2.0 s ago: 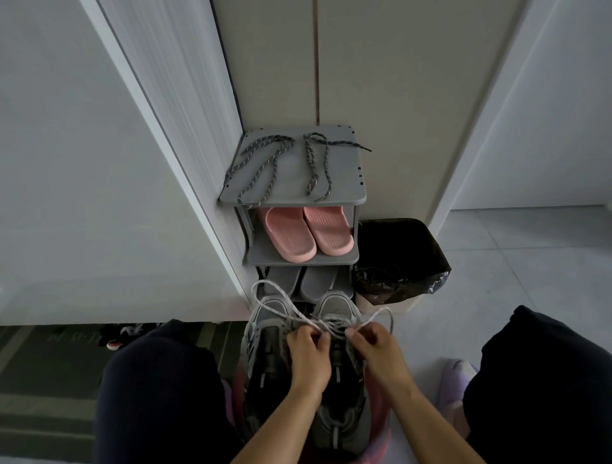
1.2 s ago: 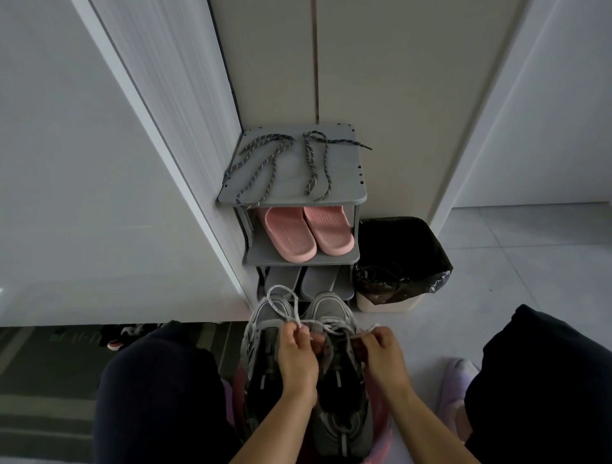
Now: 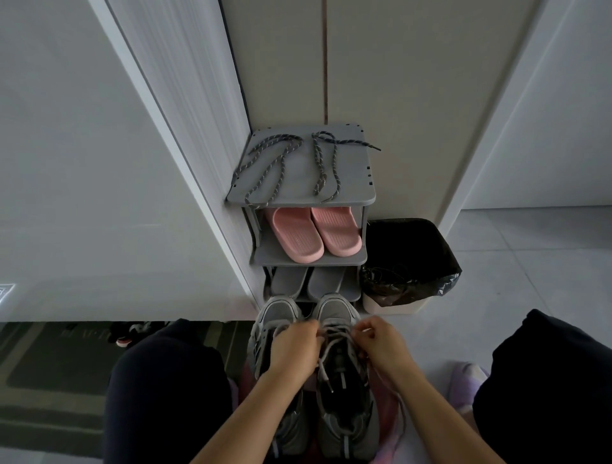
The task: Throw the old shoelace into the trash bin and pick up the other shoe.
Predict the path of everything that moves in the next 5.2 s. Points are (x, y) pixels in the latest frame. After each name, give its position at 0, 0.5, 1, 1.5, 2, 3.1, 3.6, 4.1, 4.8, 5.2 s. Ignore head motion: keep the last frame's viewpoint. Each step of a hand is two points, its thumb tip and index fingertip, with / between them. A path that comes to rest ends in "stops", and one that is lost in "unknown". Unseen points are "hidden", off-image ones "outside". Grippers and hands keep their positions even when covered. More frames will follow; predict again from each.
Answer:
left hand: (323, 325)/(320, 324) (320, 328)/(321, 328) (324, 324)/(322, 323) (327, 323)/(324, 325) (324, 322)/(323, 325) (324, 313)/(319, 317) (325, 326)/(327, 330) (330, 322)/(323, 311) (306, 294)/(310, 300) (337, 326)/(325, 330)
right hand: (350, 329)/(352, 332) (354, 325)/(358, 329) (353, 329)/(358, 332) (355, 328)/(357, 334) (358, 322)/(359, 328) (356, 319)/(352, 322) (364, 328)/(366, 341) (357, 330)/(357, 331) (361, 327)/(367, 340) (364, 331)/(365, 340)

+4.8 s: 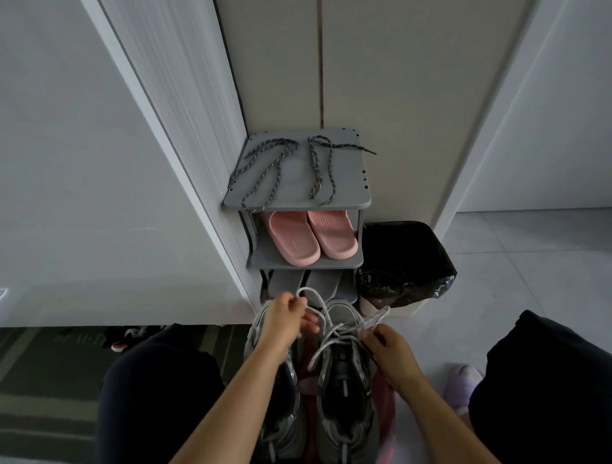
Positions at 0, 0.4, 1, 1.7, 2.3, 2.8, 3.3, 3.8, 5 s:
white shoelace: (333, 326) (341, 331) (343, 336) (337, 336) (338, 336) (337, 335) (335, 334) (334, 331) (329, 320)
left hand: (303, 297)/(306, 303) (333, 329)/(321, 333) (330, 329)/(336, 340) (296, 309)/(307, 313) (305, 310)/(315, 315) (308, 307)/(315, 315) (304, 305)/(309, 311) (293, 325)/(303, 326) (319, 326)/(317, 320)
right hand: (357, 330)/(363, 342) (360, 334)/(361, 343) (360, 332)/(364, 343) (379, 328)/(376, 332) (375, 332)/(370, 338) (380, 329)/(378, 333) (367, 331)/(364, 340) (380, 331)/(373, 334) (366, 343)/(363, 323)

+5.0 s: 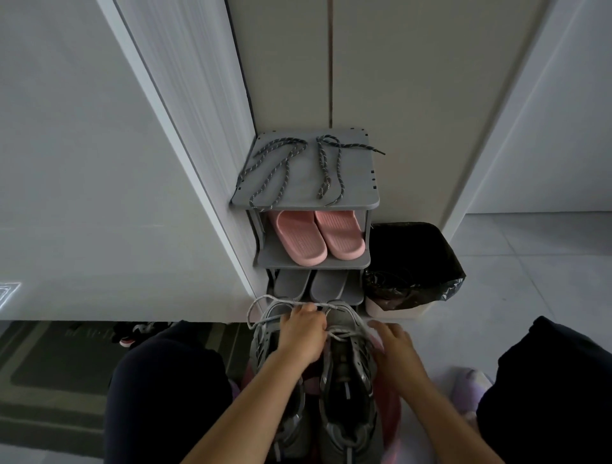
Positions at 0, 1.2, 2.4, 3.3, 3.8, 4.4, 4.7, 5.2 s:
white shoelace: (335, 320) (332, 328) (339, 313) (372, 295) (384, 302) (389, 318) (364, 327) (375, 326)
left hand: (325, 326)/(323, 321) (339, 328)/(330, 316) (340, 329)/(334, 324) (342, 316)/(335, 318) (335, 312)/(330, 323) (343, 323)/(338, 321) (339, 337)/(334, 318) (335, 334)/(338, 318)
right hand: (372, 345)/(369, 324) (352, 330)/(357, 330) (354, 334)/(355, 334) (396, 283)/(393, 286) (415, 285)/(415, 288) (416, 293)/(420, 298) (364, 330)/(365, 340) (427, 310)/(422, 312)

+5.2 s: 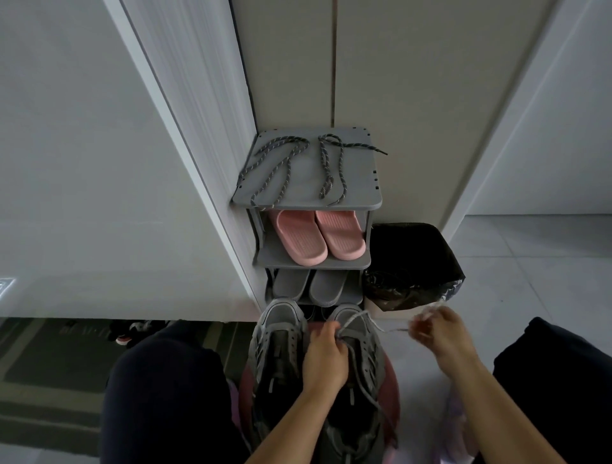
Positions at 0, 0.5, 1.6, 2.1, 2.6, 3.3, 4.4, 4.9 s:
white shoelace: (375, 327) (338, 319) (353, 317) (348, 303) (345, 285) (353, 284) (404, 267) (393, 268)
gray sneaker: (352, 387) (352, 385) (354, 380) (354, 384) (352, 383) (355, 384) (359, 373) (354, 360)
left hand: (335, 335)/(338, 319) (301, 285)/(304, 287) (335, 303)/(335, 308) (335, 325)/(327, 326) (341, 321)/(330, 321) (341, 295)/(330, 289) (363, 350)/(359, 318) (340, 350)/(347, 314)
right hand: (428, 312)/(422, 314) (354, 348)/(366, 349) (378, 317)/(363, 330) (372, 321)/(364, 337) (369, 330)/(359, 335) (361, 340)/(354, 340) (421, 239)/(421, 248) (419, 227)/(431, 220)

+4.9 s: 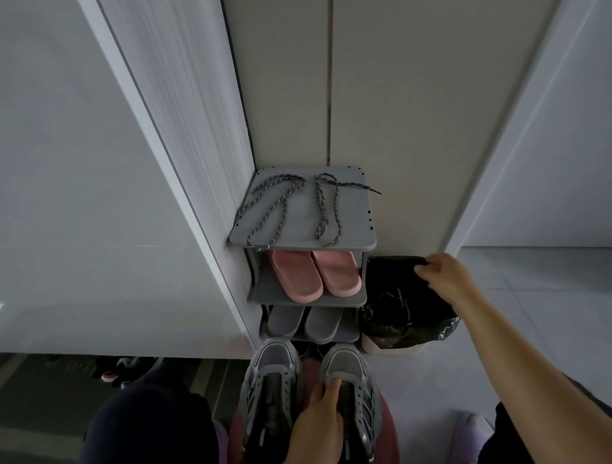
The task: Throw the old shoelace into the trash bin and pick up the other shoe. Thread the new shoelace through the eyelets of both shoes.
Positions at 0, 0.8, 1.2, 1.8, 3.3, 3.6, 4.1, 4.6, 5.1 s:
dark speckled shoelace: (331, 201) (326, 202) (350, 307) (412, 347) (329, 355) (332, 367) (332, 380) stops
gray sneaker: (348, 421) (335, 420) (335, 420) (335, 420) (349, 446) (345, 441) stops
left hand: (336, 397)/(343, 356) (326, 352)/(330, 353) (333, 266)/(330, 247) (341, 391)/(342, 378) (326, 356)/(325, 349) (327, 371)/(324, 368) (327, 364)/(325, 364) (320, 369)/(323, 367) (333, 395)/(325, 376)
right hand: (414, 267)/(426, 259) (342, 220)/(348, 229) (384, 346)/(378, 342) (425, 314)/(411, 317) (330, 350)/(330, 346) (342, 379)/(340, 373) (339, 392)/(331, 400) (337, 381)/(333, 381) (332, 380)/(332, 379)

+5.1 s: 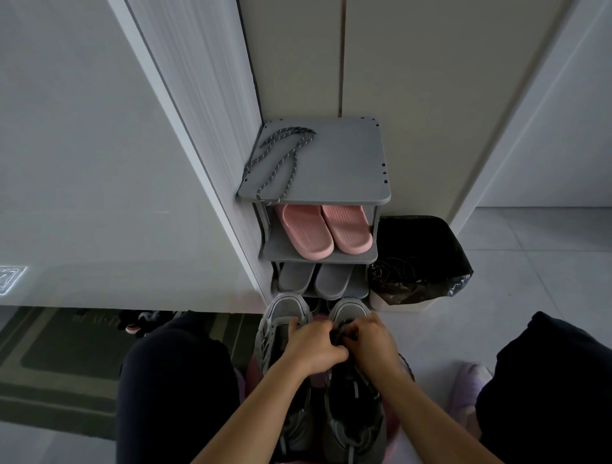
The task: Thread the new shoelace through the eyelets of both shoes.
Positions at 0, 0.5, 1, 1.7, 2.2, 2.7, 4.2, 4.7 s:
dark speckled shoelace: (340, 333) (349, 335) (381, 288) (345, 308) (355, 276) (389, 259) (368, 329) (364, 328)
left hand: (344, 344)/(336, 327) (325, 331)/(328, 332) (356, 327)/(350, 309) (321, 309)/(312, 298) (298, 288)/(288, 279) (415, 328)/(422, 316) (358, 332)/(358, 322) (360, 333)/(364, 325)
right hand: (343, 331)/(343, 330) (351, 342)/(364, 350) (394, 267)/(405, 286) (352, 307)/(355, 301) (403, 273)/(399, 285) (408, 233)/(399, 234) (376, 324)/(384, 336) (369, 329)/(373, 338)

